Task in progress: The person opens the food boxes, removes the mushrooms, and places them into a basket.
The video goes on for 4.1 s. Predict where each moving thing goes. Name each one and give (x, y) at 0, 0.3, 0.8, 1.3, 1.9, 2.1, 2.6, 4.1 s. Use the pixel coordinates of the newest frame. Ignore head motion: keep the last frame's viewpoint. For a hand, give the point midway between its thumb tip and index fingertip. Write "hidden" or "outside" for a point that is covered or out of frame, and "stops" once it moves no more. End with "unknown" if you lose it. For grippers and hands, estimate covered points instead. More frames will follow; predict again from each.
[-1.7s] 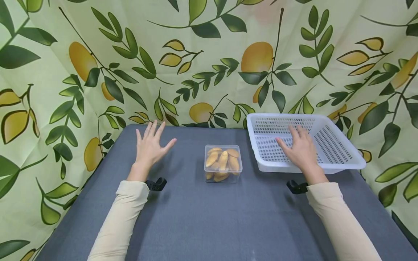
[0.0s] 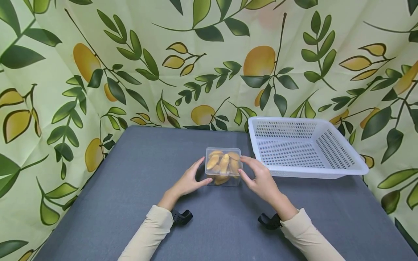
right hand: (242, 167) (232, 172) (225, 173) (224, 173) (224, 171) (224, 171) (224, 171) (225, 166)

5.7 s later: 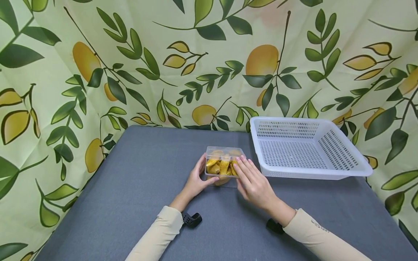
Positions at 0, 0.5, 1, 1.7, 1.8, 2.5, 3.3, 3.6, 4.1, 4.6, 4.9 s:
clear plastic hinged box lid: (225, 153) (224, 151) (224, 148) (224, 141) (223, 140) (224, 136) stops
right hand: (239, 172) (239, 167) (240, 161) (239, 147) (238, 145) (237, 132) (238, 130) (242, 134) (242, 150) (240, 153) (239, 154)

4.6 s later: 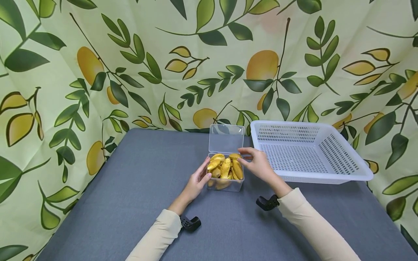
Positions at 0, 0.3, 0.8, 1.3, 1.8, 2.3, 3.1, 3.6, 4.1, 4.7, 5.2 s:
yellow mushroom: (237, 166) (237, 166) (239, 161) (249, 154) (270, 150) (267, 159) stops
yellow mushroom: (225, 169) (225, 169) (225, 169) (225, 169) (225, 169) (225, 169) (225, 169) (225, 169) (227, 169) (229, 167) (235, 162)
right hand: (240, 156) (240, 157) (243, 152) (256, 144) (278, 142) (279, 145) (240, 154) (230, 159) (232, 162) (237, 159) (245, 153)

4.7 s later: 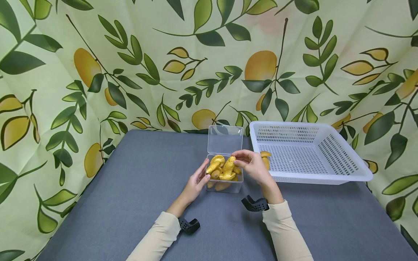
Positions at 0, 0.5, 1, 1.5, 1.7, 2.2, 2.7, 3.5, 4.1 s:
yellow mushroom: (228, 168) (233, 163) (248, 154) (270, 150) (275, 152) (285, 168) stops
right hand: (236, 160) (244, 154) (262, 148) (285, 145) (290, 148) (287, 151) (267, 154) (235, 163) (222, 175)

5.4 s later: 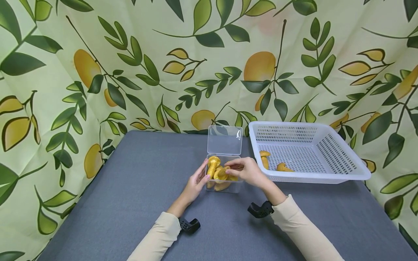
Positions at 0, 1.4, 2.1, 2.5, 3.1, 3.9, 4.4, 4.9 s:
yellow mushroom: (222, 173) (244, 158) (265, 152) (275, 156) (270, 161) stops
right hand: (228, 171) (254, 151) (278, 146) (289, 149) (284, 154) (264, 158) (246, 163) (233, 163)

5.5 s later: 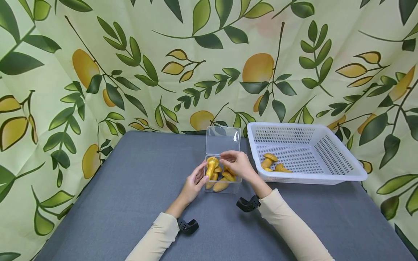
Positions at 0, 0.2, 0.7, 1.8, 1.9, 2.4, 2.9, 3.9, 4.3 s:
yellow mushroom: (211, 167) (211, 167) (211, 167) (214, 169) (214, 169) (216, 167) (222, 164) (239, 156) (249, 153)
right hand: (222, 159) (220, 159) (218, 161) (219, 162) (219, 162) (223, 160) (230, 156) (249, 148) (260, 145)

